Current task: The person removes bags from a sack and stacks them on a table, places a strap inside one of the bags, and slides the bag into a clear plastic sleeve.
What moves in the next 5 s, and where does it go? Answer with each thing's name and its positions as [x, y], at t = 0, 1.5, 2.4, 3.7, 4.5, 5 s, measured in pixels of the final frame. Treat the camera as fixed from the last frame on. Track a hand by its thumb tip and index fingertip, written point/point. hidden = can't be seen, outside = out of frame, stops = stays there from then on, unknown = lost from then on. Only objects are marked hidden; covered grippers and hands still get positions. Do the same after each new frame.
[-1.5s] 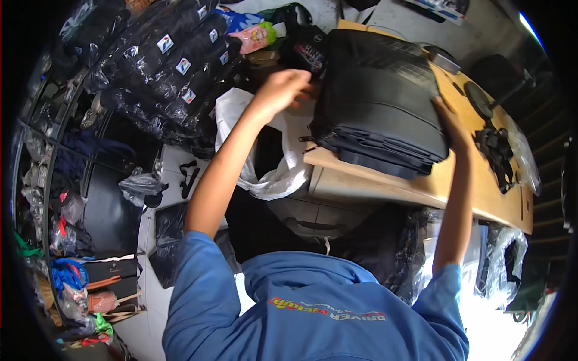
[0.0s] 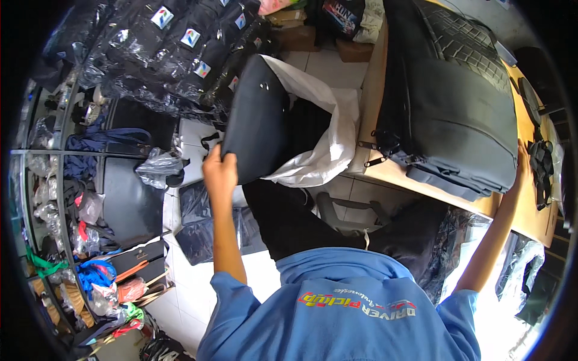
black laptop bag with chevron panel: [256, 119] [469, 89] [470, 81] stops
black laptop bag with chevron panel: hidden hidden hidden hidden [239, 104] [210, 210]
black laptop bag with chevron panel: hidden hidden hidden hidden [267, 116] [195, 134]
left hand: [230, 152]/[229, 144] [418, 48]/[393, 49] [297, 142]/[288, 138] [295, 143]/[280, 134] [242, 123]/[224, 110] [108, 136]/[121, 126]
right hand: [518, 151]/[519, 140] [508, 114]/[509, 104] [532, 235]/[533, 230] [531, 226]/[534, 220] [541, 221]/[544, 208] [257, 201]/[236, 155]

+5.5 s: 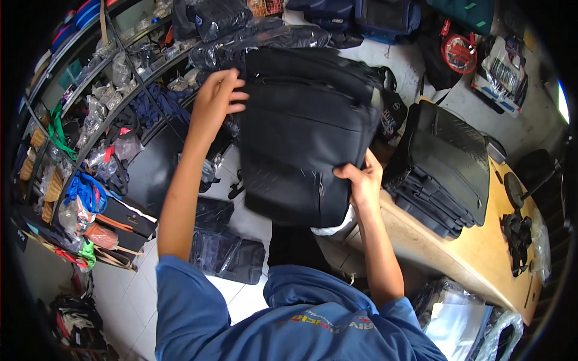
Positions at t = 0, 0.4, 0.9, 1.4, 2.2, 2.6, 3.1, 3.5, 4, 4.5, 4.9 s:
black laptop bag with chevron panel: [303, 152] [298, 172] [279, 178] [267, 134] [280, 192] [342, 88] [460, 152] [466, 152] [451, 169] [456, 160] [464, 164]
black laptop bag with chevron panel: [307, 77] [304, 87] [284, 100] [277, 36] [285, 273] [275, 196] [300, 197] [297, 200] [292, 199] [292, 201] [297, 196]
black laptop bag with chevron panel: [303, 58] [310, 68] hidden hidden hidden hidden hidden hidden hidden hidden hidden
left hand: [240, 75]/[235, 73] [239, 162]/[242, 143] [229, 179]/[227, 162] [206, 159]/[206, 133] [219, 200]/[236, 194] [228, 192]/[243, 189] [247, 181]/[265, 179] [253, 190]/[271, 191] [247, 190]/[259, 189] [250, 190]/[263, 189] [251, 186]/[263, 183]
right hand: [340, 168]/[342, 140] [356, 174]/[353, 151] [327, 141]/[337, 133] [325, 104]/[331, 90] [325, 131]/[322, 128] [459, 54]/[453, 47] [475, 170]/[468, 155] [446, 200]/[440, 178] [485, 156]/[492, 173] [496, 164]/[494, 172] [497, 167]/[501, 175]

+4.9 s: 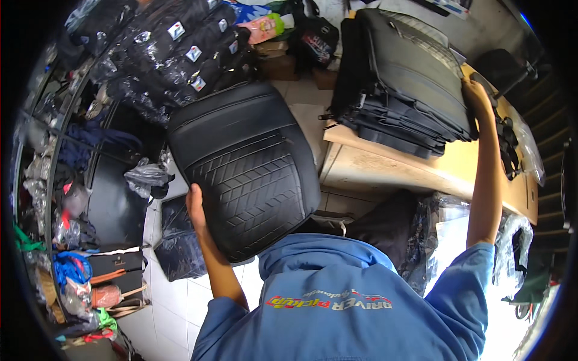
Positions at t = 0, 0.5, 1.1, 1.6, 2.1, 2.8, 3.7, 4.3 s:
black laptop bag with chevron panel: [244, 170] [225, 167] [225, 103] [450, 37] [419, 54] [450, 64] [450, 64] hidden
black laptop bag with chevron panel: hidden [154, 160] [204, 225] [182, 152] [194, 131] [220, 109] [418, 53] [409, 66]
left hand: [193, 183]/[205, 171] [203, 214]/[204, 198] [159, 202]/[168, 194] [139, 182]/[142, 174] [144, 163]/[150, 155] [106, 123]/[98, 103] [357, 23]/[339, 9] [339, 22]/[332, 20]
right hand: [460, 71]/[466, 78] [240, 128]/[221, 77] [268, 50]/[258, 19] [484, 67]/[482, 63] [453, 90]/[440, 86] [293, 97]/[277, 57] [478, 99]/[476, 86] [478, 102]/[475, 96]

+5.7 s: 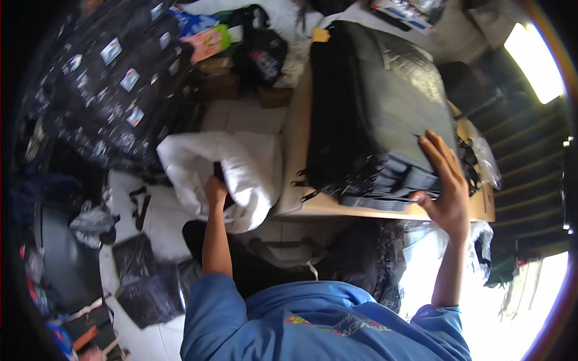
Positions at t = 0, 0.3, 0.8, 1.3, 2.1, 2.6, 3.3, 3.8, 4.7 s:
black laptop bag with chevron panel: [221, 176] [201, 177] [112, 122] hidden [478, 152] [428, 118] [468, 138] [534, 219] [503, 221]
left hand: [225, 178]/[219, 180] [186, 194]/[178, 186] [23, 160]/[34, 136] unknown
right hand: [406, 198]/[424, 138] [409, 190]/[427, 133] [258, 245]/[250, 184] unknown

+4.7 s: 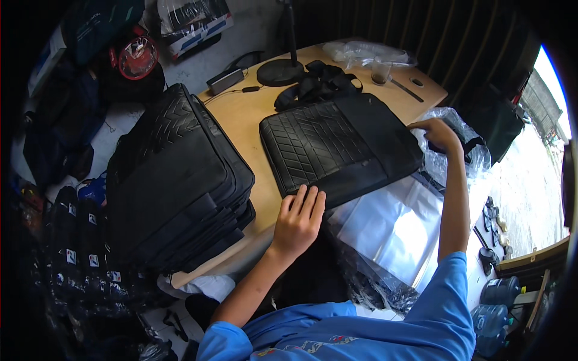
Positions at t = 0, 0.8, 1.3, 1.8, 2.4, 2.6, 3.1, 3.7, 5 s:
black laptop bag with chevron panel: [339, 147] [325, 201] stops
black shoulder strap with metal buckles: hidden [309, 52] [333, 5] [404, 182] [217, 222] [202, 309] [202, 260] [228, 243] [274, 214]
left hand: [319, 205]/[320, 191] [320, 193]/[316, 180] [316, 174]/[306, 159] [430, 181]/[424, 136] [136, 339]/[194, 304] [151, 292]/[205, 270] [189, 237]/[199, 213] [242, 247]/[250, 236] [290, 234]/[298, 221]
right hand: [421, 131]/[407, 118] outside unknown

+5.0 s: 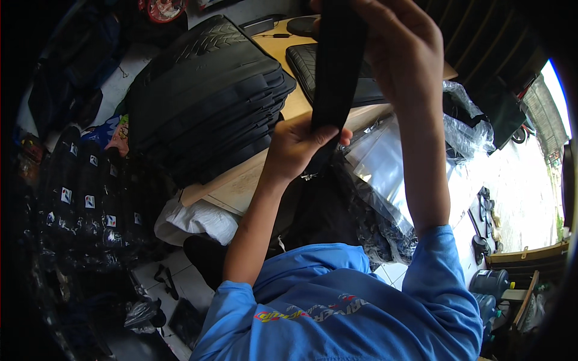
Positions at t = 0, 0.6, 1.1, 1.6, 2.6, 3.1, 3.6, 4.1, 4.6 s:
black laptop bag with chevron panel: [312, 72] [312, 72] [312, 72] [312, 72] [381, 62] [386, 64] [380, 74] [357, 74] [352, 80]
black shoulder strap with metal buckles: [336, 81] [317, 137] [324, 140] [349, 145] [376, 117] hidden hidden hidden hidden
left hand: [333, 125]/[338, 118] [323, 139]/[312, 135] [334, 108]/[326, 120] [353, 107]/[344, 118] [366, 82]/[367, 74] [373, 82]/[372, 76] [367, 108]/[366, 98] [416, 76]/[415, 74] [412, 86]/[414, 86]
right hand: outside [370, 134]/[365, 131] [301, 167]/[301, 147] [345, 159]/[338, 160] [383, 92]/[377, 92] [351, 43]/[344, 43] [391, 110]/[387, 107] [417, 95]/[413, 87] [375, 124]/[377, 123]

